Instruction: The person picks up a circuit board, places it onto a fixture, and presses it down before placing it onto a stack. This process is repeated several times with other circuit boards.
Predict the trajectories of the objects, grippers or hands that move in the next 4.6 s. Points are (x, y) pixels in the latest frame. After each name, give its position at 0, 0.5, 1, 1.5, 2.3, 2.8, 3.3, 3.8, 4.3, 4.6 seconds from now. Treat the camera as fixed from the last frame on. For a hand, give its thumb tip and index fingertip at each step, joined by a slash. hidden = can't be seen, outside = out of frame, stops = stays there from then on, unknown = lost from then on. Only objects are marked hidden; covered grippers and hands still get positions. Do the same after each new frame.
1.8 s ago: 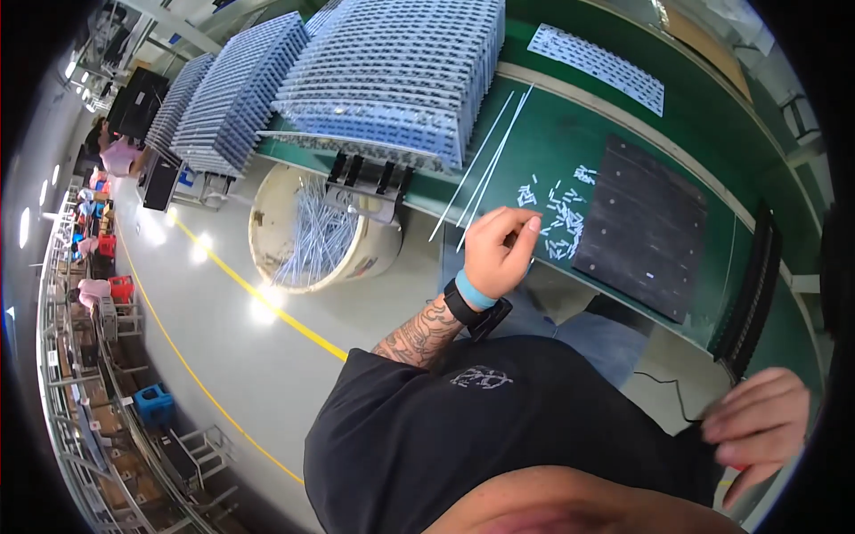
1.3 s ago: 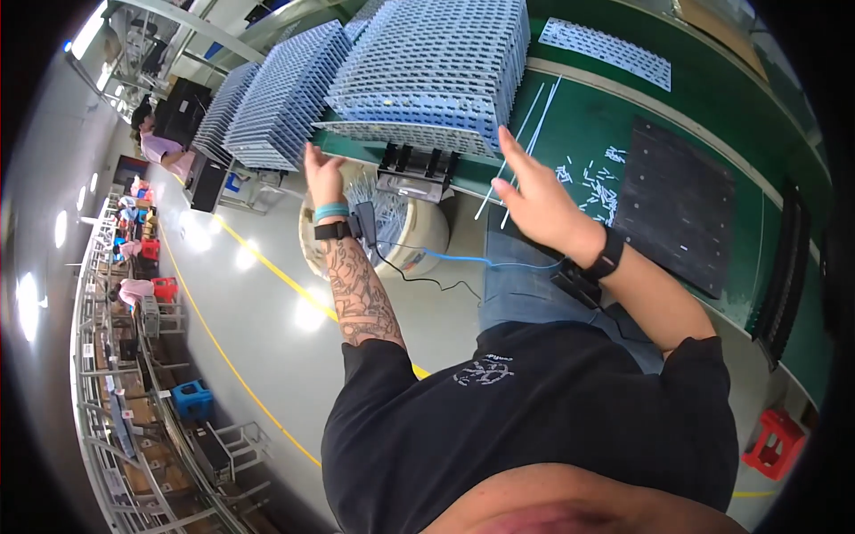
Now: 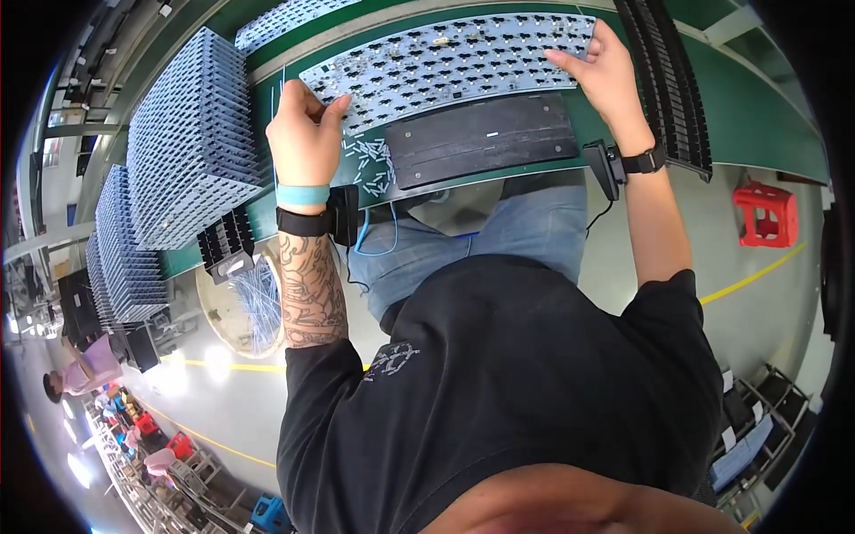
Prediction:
pale blue keyboard circuit board: (448, 61) (435, 49) (441, 66) (444, 63) (442, 65) (442, 67) (437, 75) (431, 63) (432, 26) outside
thin pale blue edge strip: hidden hidden hidden hidden hidden hidden hidden hidden (454, 93) (390, 60)
left hand: (345, 98)/(313, 107) (335, 86)/(306, 95) (342, 103)/(314, 114) (344, 96)/(317, 108) (343, 99)/(319, 109) (340, 99)/(318, 96) (351, 85)/(333, 53) (326, 97)/(300, 83) (359, 123)/(353, 121) (324, 117)/(320, 121)
right hand: (550, 51)/(562, 27) (539, 35)/(545, 5) (542, 50)/(551, 27) (543, 50)/(550, 27) (543, 53)/(555, 32) (563, 54)/(571, 30) (510, 69)/(525, 45) (465, 48)/(479, 23) (472, 14)/outside outside

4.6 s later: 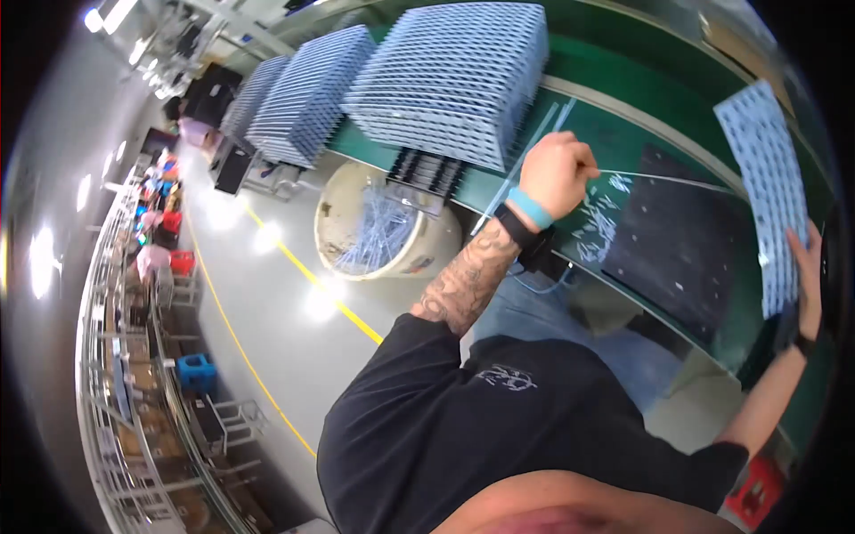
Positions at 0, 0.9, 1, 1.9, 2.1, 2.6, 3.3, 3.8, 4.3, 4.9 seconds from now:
pale blue keyboard circuit board: (771, 194) (682, 213) (683, 216) (679, 206) (680, 206) (673, 211) (672, 198) (660, 160) (655, 76) (622, 72)
left hand: (589, 172)/(585, 171) (607, 174)/(584, 147) (608, 173)/(582, 153) (600, 169)/(576, 157) (604, 170)/(584, 156) (598, 172)/(588, 151) (592, 157)/(574, 139) (542, 212)/(541, 212) (410, 187)/(410, 187) (354, 139)/(336, 124)
right hand: (793, 230)/(794, 218) (709, 226)/(727, 222) (710, 233)/(730, 230) (711, 231)/(731, 220) (713, 233)/(731, 224) (711, 238)/(725, 229) (699, 206)/(713, 187) (691, 176)/(698, 155) (683, 85)/(687, 73) (473, 194)/(490, 144)

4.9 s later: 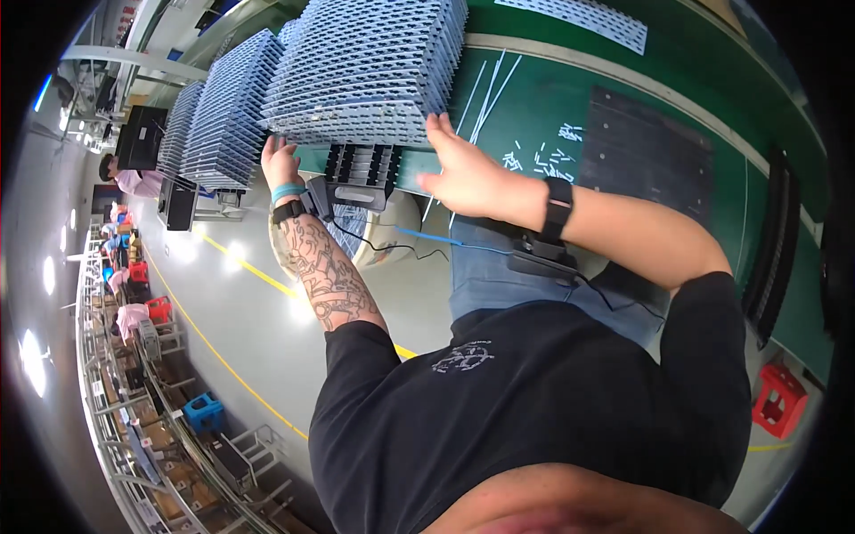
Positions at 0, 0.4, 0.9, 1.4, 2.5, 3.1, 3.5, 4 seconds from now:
pale blue keyboard circuit board: (347, 124) (394, 122) (674, 169) (664, 141) (646, 123) (643, 118) (739, 97) (687, 146)
thin pale blue edge strip: hidden hidden hidden hidden hidden (631, 156) (594, 66) (497, 120)
left hand: (293, 137)/(273, 126) (256, 155)/(234, 156) (575, 126)/(550, 121) (562, 104)/(539, 103) (567, 83)/(544, 63) (567, 130)/(553, 125) (501, 88)/(490, 92) (457, 176)/(446, 177)
right hand: (427, 176)/(437, 116) (522, 162)/(533, 99) (731, 206)/(736, 184) (722, 178)/(726, 158) (670, 125)/(686, 102) (675, 119)/(685, 105) (762, 116)/(772, 123) (702, 147)/(726, 137)

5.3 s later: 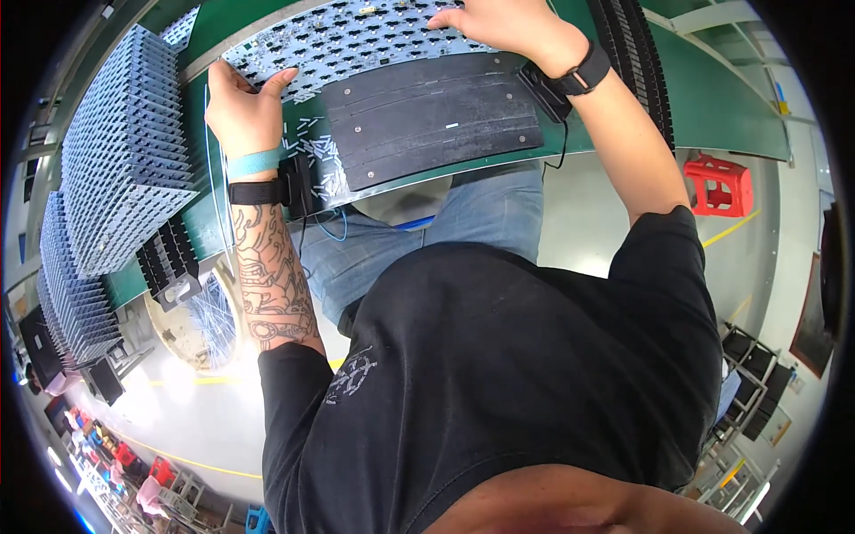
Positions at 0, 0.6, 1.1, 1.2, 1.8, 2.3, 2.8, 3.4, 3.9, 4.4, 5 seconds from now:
pale blue keyboard circuit board: (361, 39) (355, 41) (357, 43) (356, 43) (371, 36) (369, 18) outside outside outside outside outside
left hand: (295, 67)/(242, 85) (289, 69)/(238, 79) (290, 75)/(240, 94) (290, 74)/(240, 93) (270, 82)/(239, 82) (236, 173)/(224, 173) (249, 205)/(248, 208) (242, 218)/(240, 221) (228, 202)/(230, 206) (189, 276)/(189, 278) (117, 283)/(105, 280)
right hand: (439, 17)/outside (426, 12)/outside (430, 25)/(444, 0) (430, 21)/outside (409, 21)/outside (404, 8)/outside outside outside outside outside outside

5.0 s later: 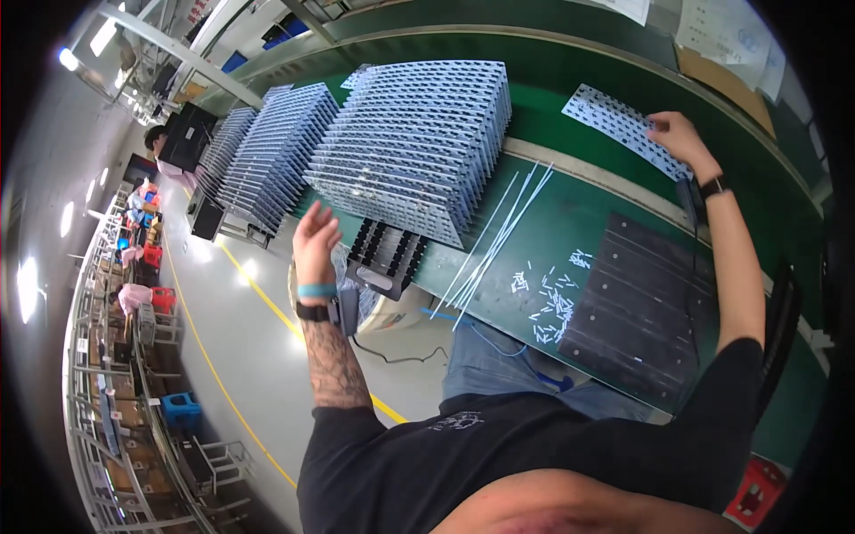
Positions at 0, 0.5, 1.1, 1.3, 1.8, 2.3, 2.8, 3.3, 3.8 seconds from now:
pale blue keyboard circuit board: (631, 129) (602, 155) stops
pale blue keyboard circuit board: (381, 208) (387, 199) (366, 211) (485, 278) (656, 289) (653, 262) (650, 262) stops
left hand: (333, 220)/(322, 203) (337, 193)/(320, 174) (295, 204)/(276, 192) (347, 236)/(318, 213) (572, 240)/(549, 241) (579, 218)/(560, 218) (577, 209)/(563, 207) (572, 213)/(560, 211) (570, 222)/(555, 218)
right hand: (650, 136)/(649, 120) (433, 257)/(464, 203) (450, 274)/(474, 197) (610, 290)/(620, 247) (730, 325)/(740, 314) (727, 294)/(737, 285) (729, 298)/(737, 288) (728, 297)/(737, 288) (709, 301)/(722, 293)

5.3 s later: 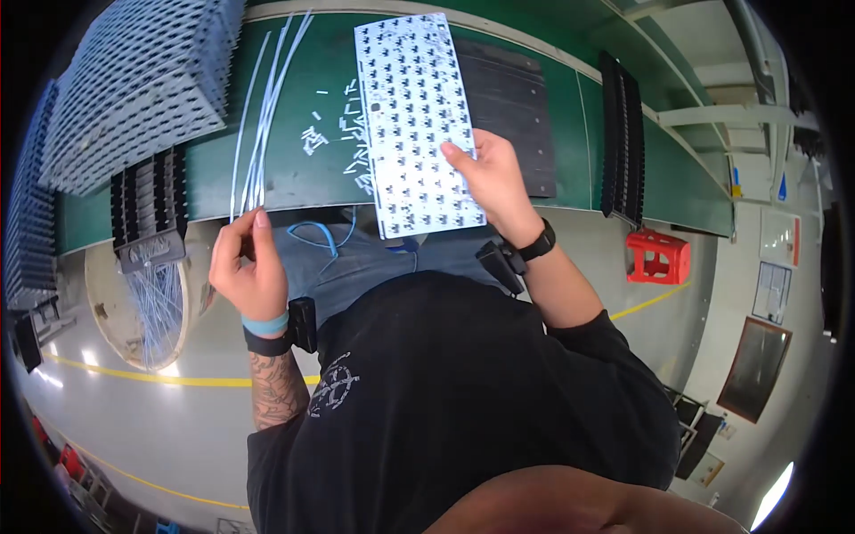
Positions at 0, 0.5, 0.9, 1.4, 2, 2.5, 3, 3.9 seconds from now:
pale blue keyboard circuit board: (418, 127) (585, 94) (482, 141) (479, 143) (467, 154) (466, 127) (490, 81) (571, 87)
left hand: (259, 214)/(258, 211) (280, 194)/(274, 182) (392, 139)/(371, 119) (382, 141)/(364, 135) (370, 154)/(350, 153) (358, 172)/(343, 163) (355, 142)/(349, 135) (202, 199)/(204, 191)
right hand: (443, 143)/(435, 138) (614, 107)/(608, 91) (568, 149)/(571, 136) (564, 147)/(569, 136) (562, 156)/(561, 133) (517, 116)/(509, 100) (570, 95)/(554, 79) (595, 79)/(580, 61)

